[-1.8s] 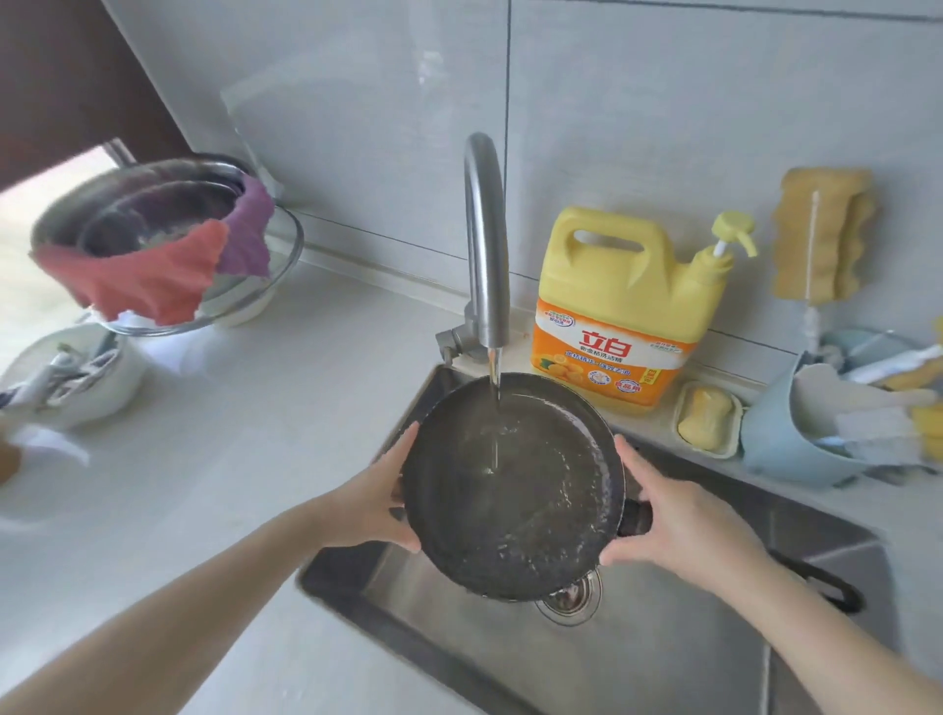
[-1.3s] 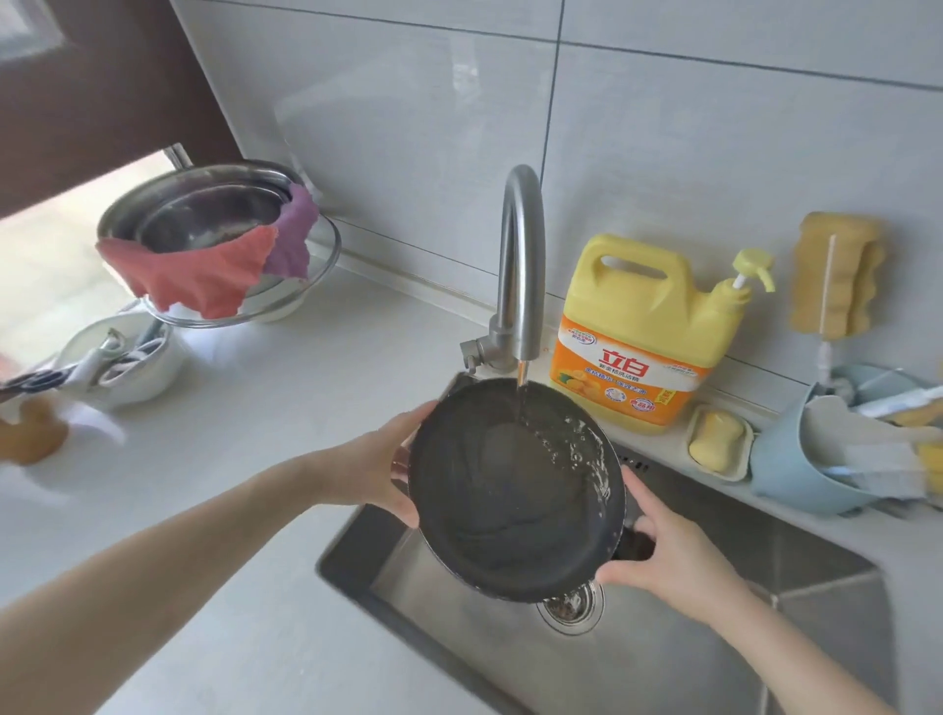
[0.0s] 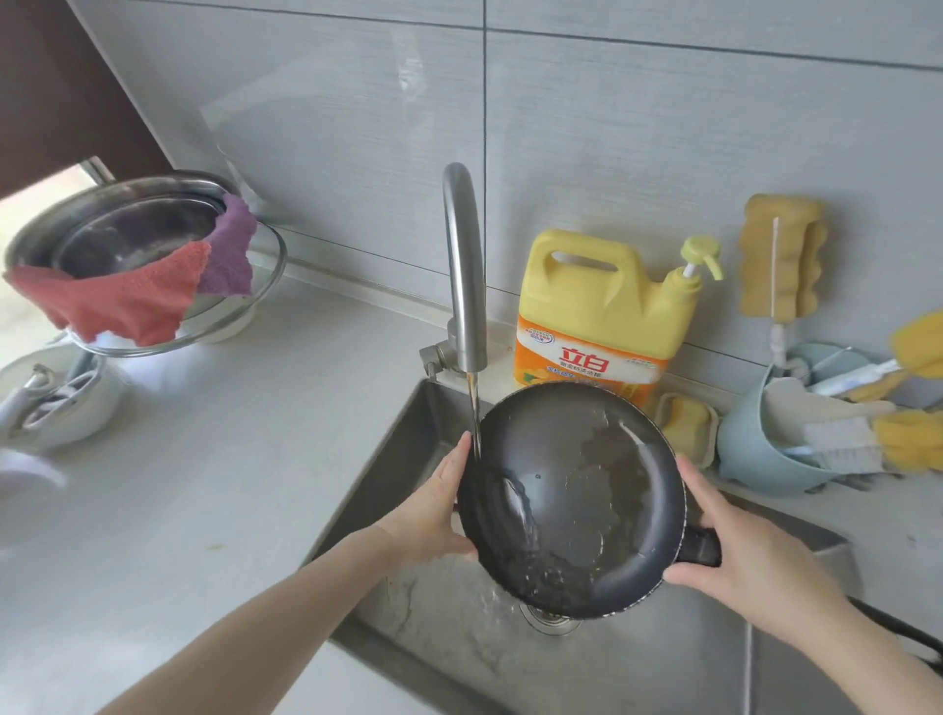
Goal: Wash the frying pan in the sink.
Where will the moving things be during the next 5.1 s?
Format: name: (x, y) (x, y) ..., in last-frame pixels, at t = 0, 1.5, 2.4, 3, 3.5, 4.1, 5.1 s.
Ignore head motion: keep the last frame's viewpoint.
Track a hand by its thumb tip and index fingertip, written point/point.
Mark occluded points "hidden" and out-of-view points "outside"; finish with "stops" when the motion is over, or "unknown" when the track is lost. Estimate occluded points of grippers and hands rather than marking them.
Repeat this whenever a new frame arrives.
black frying pan: (572, 500) (491, 521) (615, 450) (547, 540) (470, 549) (553, 543) (599, 492)
left hand: (484, 552)/(469, 427) (398, 565)/(412, 426) (496, 486)/(437, 406) (449, 584)/(452, 448) (380, 582)/(415, 437) (451, 596)/(456, 460) (489, 523)/(453, 429)
right hand: (655, 574)/(674, 448) (591, 601)/(588, 482) (717, 518)/(777, 463) (648, 617)/(646, 479) (573, 647)/(569, 523) (668, 596)/(646, 455) (678, 607)/(730, 493)

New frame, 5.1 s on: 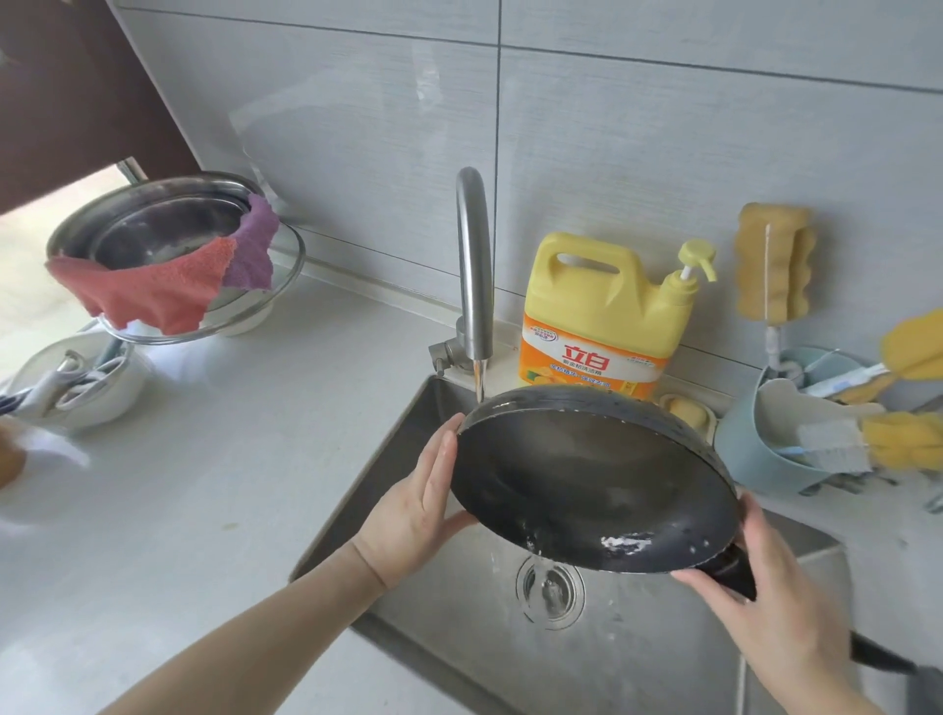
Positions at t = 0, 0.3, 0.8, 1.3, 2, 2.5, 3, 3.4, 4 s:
black frying pan: (595, 481) (552, 489) (451, 455) (515, 452) (471, 458) (486, 464) (627, 490) (514, 468) (454, 456)
left hand: (490, 508)/(459, 416) (470, 526)/(423, 435) (393, 509)/(330, 433) (443, 489)/(384, 415) (408, 511)/(347, 438) (416, 514)/(355, 436) (533, 551)/(491, 428) (447, 523)/(386, 436) (398, 515)/(334, 436)
right hand: (669, 593)/(720, 485) (653, 544)/(677, 480) (568, 491)/(585, 409) (624, 503)/(640, 417) (584, 499)/(606, 402) (586, 522)/(606, 425) (718, 565)/(728, 509) (619, 538)/(654, 415) (573, 496)/(581, 402)

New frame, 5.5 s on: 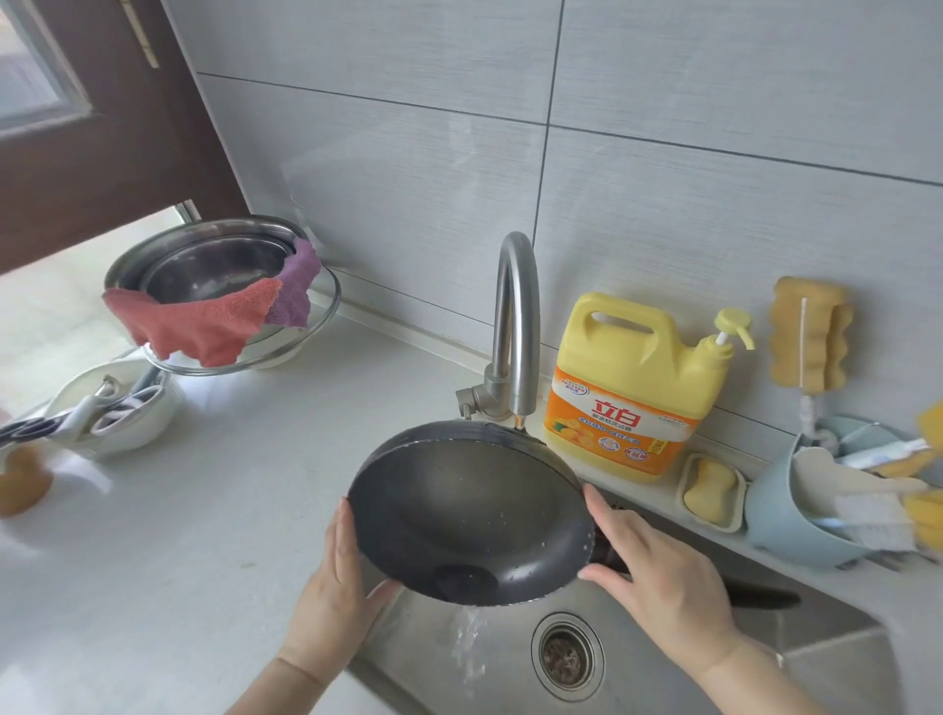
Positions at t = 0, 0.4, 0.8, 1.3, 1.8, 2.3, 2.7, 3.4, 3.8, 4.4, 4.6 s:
black frying pan: (470, 513) (490, 505) (612, 526) (509, 520) (498, 523) (559, 584) (527, 608) (566, 590) (531, 569) (620, 523) (657, 526)
left hand: (411, 575)/(349, 486) (433, 558)/(373, 475) (529, 580)/(475, 472) (443, 571)/(386, 493) (441, 585)/(384, 490) (460, 612)/(482, 493) (430, 595)/(477, 510) (452, 615)/(482, 513) (432, 583)/(468, 461) (513, 559)/(485, 456) (526, 535)/(493, 459)
right hand: (601, 578)/(618, 458) (615, 574)/(640, 449) (735, 577)/(736, 495) (630, 584)/(652, 464) (610, 623)/(613, 489) (664, 674)/(657, 540) outside/(617, 602) (691, 636)/(650, 533) (615, 684)/(633, 564) (716, 614)/(764, 517) (781, 621)/(825, 566)

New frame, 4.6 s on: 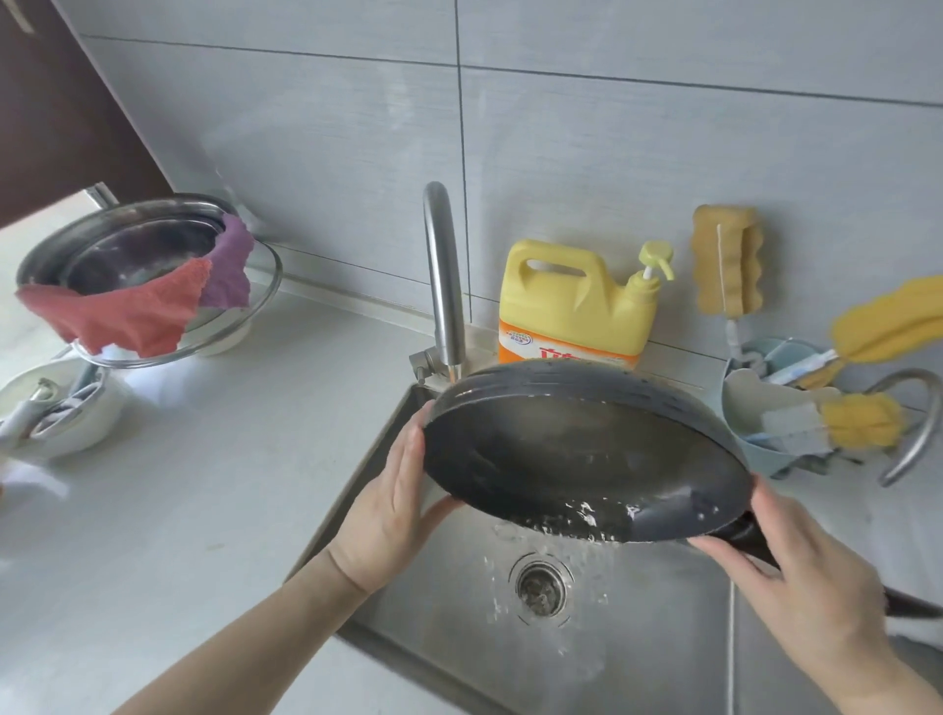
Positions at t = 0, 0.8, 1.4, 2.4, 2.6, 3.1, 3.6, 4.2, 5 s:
black frying pan: (586, 454) (591, 514) (541, 594) (544, 575) (545, 576) (543, 583) (542, 577) (536, 571) (579, 597)
left hand: (471, 480)/(423, 410) (505, 566)/(478, 446) (460, 620)/(469, 525) (468, 581)/(469, 528) (433, 505)/(430, 488) (439, 368)/(436, 352) (472, 601)/(470, 512) (466, 605)/(473, 499) (460, 634)/(495, 503)
right hand: (697, 523)/(737, 471) (688, 618)/(706, 493) (627, 661)/(614, 568) (604, 634)/(617, 554) (602, 633)/(623, 554) (600, 632)/(626, 556) (603, 651)/(624, 556) (601, 632)/(614, 538) (720, 693)/(684, 542)

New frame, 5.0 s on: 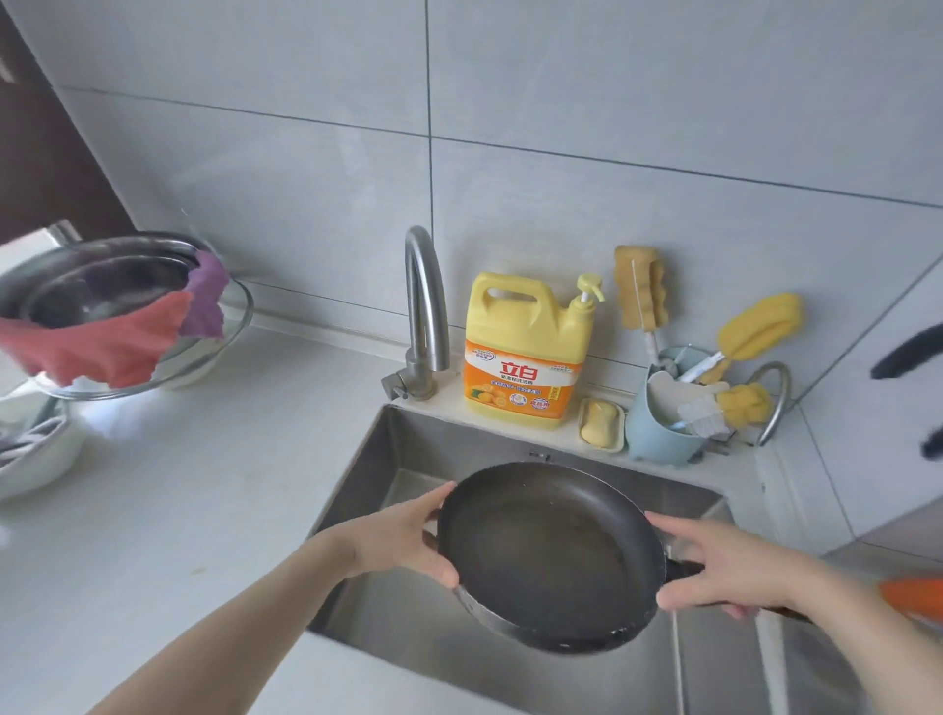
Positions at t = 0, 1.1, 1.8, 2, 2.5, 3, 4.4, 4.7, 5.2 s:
black frying pan: (551, 554) (799, 132) outside outside (651, 351) (617, 399) hidden hidden hidden
left hand: (458, 596)/(476, 490) (546, 302)/(468, 58) (612, 154)/outside (598, 179)/outside (511, 405)/(555, 259) (501, 445)/(528, 328) unknown
right hand: (662, 606)/(628, 504) outside outside outside (792, 400)/(784, 266) (761, 438)/(712, 341) unknown

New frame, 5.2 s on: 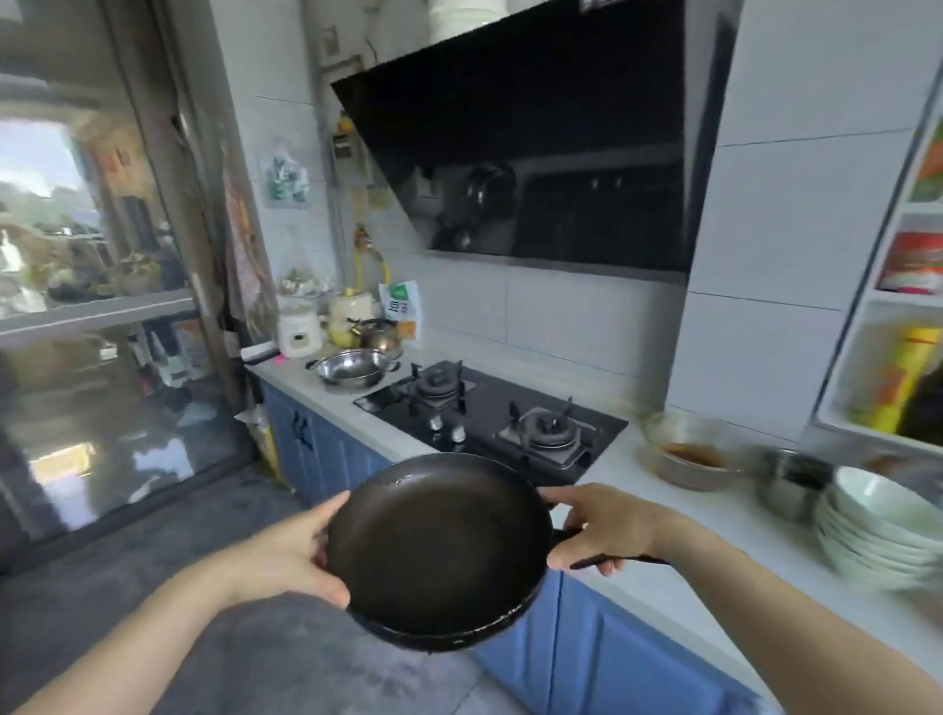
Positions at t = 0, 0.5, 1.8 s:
black frying pan: (441, 550) (580, 475) (618, 496)
left hand: (344, 615)/(362, 497) (516, 491)/(536, 433) (576, 520)/(575, 466)
right hand: (555, 562)/(517, 496) (659, 508)/(642, 458) (676, 520)/(664, 475)

